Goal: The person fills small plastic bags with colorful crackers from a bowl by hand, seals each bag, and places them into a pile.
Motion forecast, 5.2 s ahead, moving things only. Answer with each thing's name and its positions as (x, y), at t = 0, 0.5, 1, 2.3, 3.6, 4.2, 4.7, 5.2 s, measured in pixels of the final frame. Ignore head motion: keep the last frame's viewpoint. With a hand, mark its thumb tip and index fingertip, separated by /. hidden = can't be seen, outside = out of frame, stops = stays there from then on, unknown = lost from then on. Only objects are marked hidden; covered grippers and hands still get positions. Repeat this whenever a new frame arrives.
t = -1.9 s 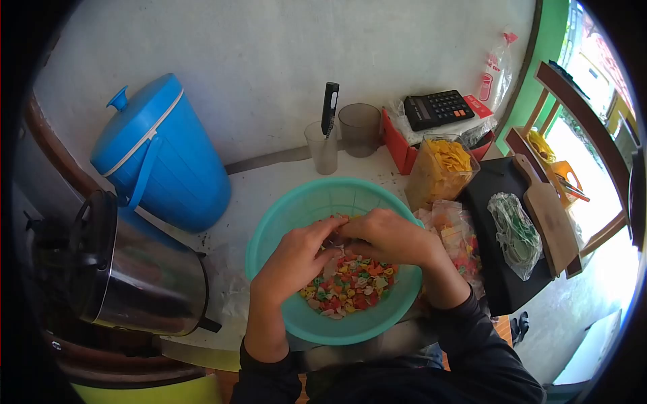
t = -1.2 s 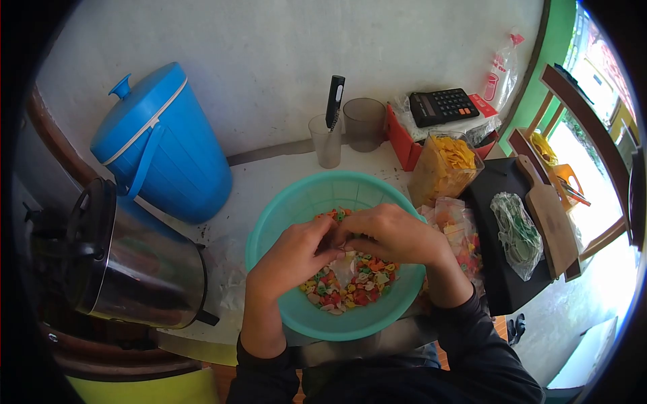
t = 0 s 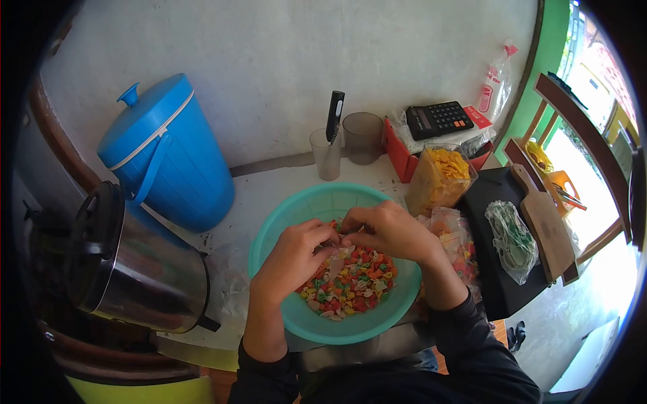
small clear plastic zip bag: (337, 259) (334, 259) (347, 251) (336, 247) (332, 247) (326, 246) (324, 240) (321, 235)
left hand: (332, 251)/(333, 242) (332, 251)/(336, 243) (333, 253)/(336, 245) (332, 241)/(330, 232) (323, 241)/(319, 236) (312, 239)/(319, 236) (308, 237)/(315, 233) (308, 237)/(315, 233)
right hand: (348, 241)/(352, 231) (356, 249)/(350, 243) (362, 234)/(348, 225) (352, 242)/(344, 238) (355, 275)/(346, 260) (349, 290)/(344, 276) (351, 282)/(334, 271) (345, 283)/(332, 276)

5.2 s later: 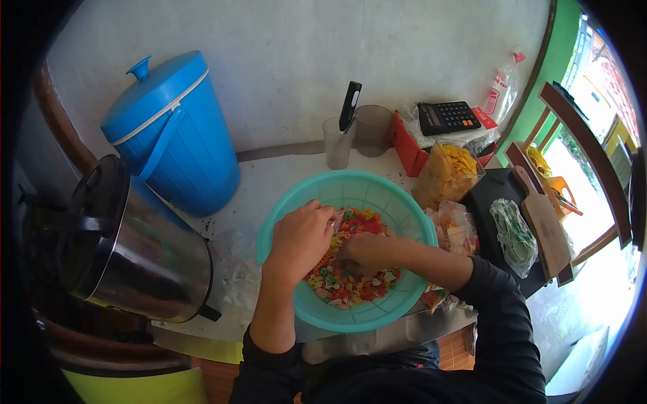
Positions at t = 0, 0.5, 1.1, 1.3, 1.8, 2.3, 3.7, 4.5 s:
small clear plastic zip bag: (337, 220) (342, 226) (348, 234) (355, 231) (355, 233) (357, 230) (356, 225) (365, 228)
left hand: (324, 222)/(329, 219) (325, 224)/(329, 222) (355, 244)/(351, 226) (355, 242)/(347, 224) (359, 243)/(350, 226) (359, 241)/(354, 222) (346, 217)/(347, 207) (362, 236)/(360, 214)
right hand: (353, 273)/(340, 265) (359, 262)/(347, 257) (369, 226)/(361, 209) (373, 227)/(364, 214) (372, 234)/(360, 226) (378, 225)/(374, 215) (377, 218)/(372, 209) (376, 203)/(376, 194)

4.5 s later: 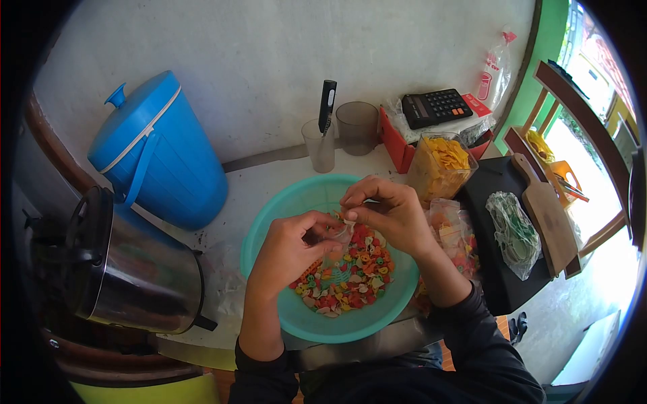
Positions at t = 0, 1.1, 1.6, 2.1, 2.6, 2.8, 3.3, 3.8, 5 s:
left hand: (338, 247)/(334, 224) (332, 231)/(327, 217) (332, 229)/(329, 215) (331, 232)/(325, 226) (334, 239)/(329, 232) (334, 234)/(328, 228) (332, 236)/(325, 231) (329, 237)/(325, 231) (341, 245)/(337, 219)
right hand: (348, 213)/(347, 204) (350, 209)/(341, 199) (345, 229)/(344, 221) (345, 234)/(350, 226) (347, 243)/(347, 234) (353, 235)/(357, 231) (345, 241)/(350, 241) (340, 242)/(350, 239) (339, 258)/(355, 251)

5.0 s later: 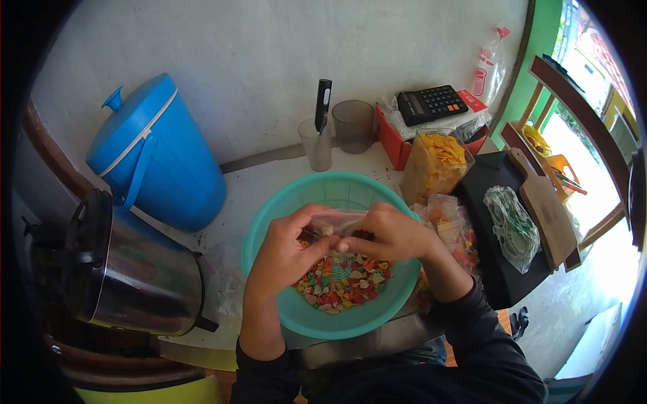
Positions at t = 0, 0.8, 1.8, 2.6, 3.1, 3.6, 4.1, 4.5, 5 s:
small clear plastic zip bag: (338, 225) (432, 197) (455, 252) (446, 260) hidden hidden hidden hidden hidden
left hand: (341, 241)/(336, 215) (348, 248)/(343, 198) (424, 324)/(443, 294) (424, 336)/(441, 310) (427, 327)/(441, 304) (336, 325)/(335, 319) (228, 322)/(227, 316) (232, 319)/(225, 308) (236, 318)/(228, 306)
right hand: (339, 254)/(355, 247) (426, 218)/(441, 219) (463, 255)/(469, 245) (453, 267)/(462, 248) (429, 267)/(435, 252) (363, 281)/(364, 271) (279, 362)/(245, 360) (254, 312)/(237, 301) (244, 314)/(237, 301)

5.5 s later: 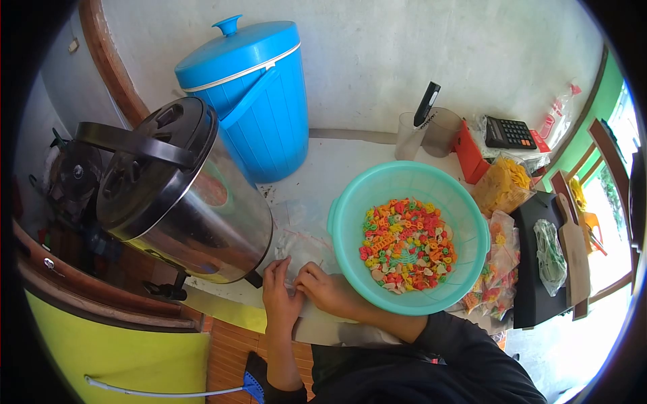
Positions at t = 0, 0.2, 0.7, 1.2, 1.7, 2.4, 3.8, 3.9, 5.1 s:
small clear plastic zip bag: (293, 278) (299, 281) (317, 273) (321, 307) (408, 244) (428, 227) (429, 216) (431, 214) (427, 225)
left hand: (298, 283)/(288, 259) (302, 286)/(289, 261) (304, 284)/(290, 265) (301, 280)/(289, 266) (385, 253)/(384, 224) (433, 210)/(429, 205) (428, 221)/(426, 201) (428, 220)/(426, 200) (431, 217)/(432, 193)
right hand: (302, 289)/(299, 284) (306, 282)/(306, 278) (328, 270)/(326, 262) (348, 312)/(333, 304) (427, 236)/(425, 230) (447, 217)/(447, 208) (445, 217)/(441, 206) stops

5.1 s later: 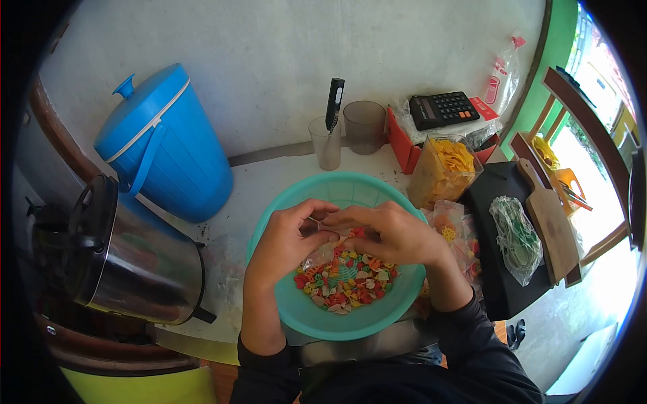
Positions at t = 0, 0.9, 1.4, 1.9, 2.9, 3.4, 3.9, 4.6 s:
small clear plastic zip bag: (326, 249) (339, 247) (335, 255) (343, 251) (341, 252) (339, 243) (337, 244) (336, 250)
left hand: (335, 236)/(333, 210) (338, 236)/(335, 225) (326, 236)/(324, 230) (334, 238)/(332, 231) (340, 234)/(339, 226) (331, 239)/(322, 236) (327, 241)/(318, 236) (332, 244)/(322, 239)
right hand: (347, 239)/(333, 224) (347, 235)/(345, 217) (337, 253)/(335, 238) (347, 235)/(343, 221) (350, 245)/(346, 235) (370, 223)/(364, 210) (376, 261)/(364, 246) (371, 262)/(354, 240)

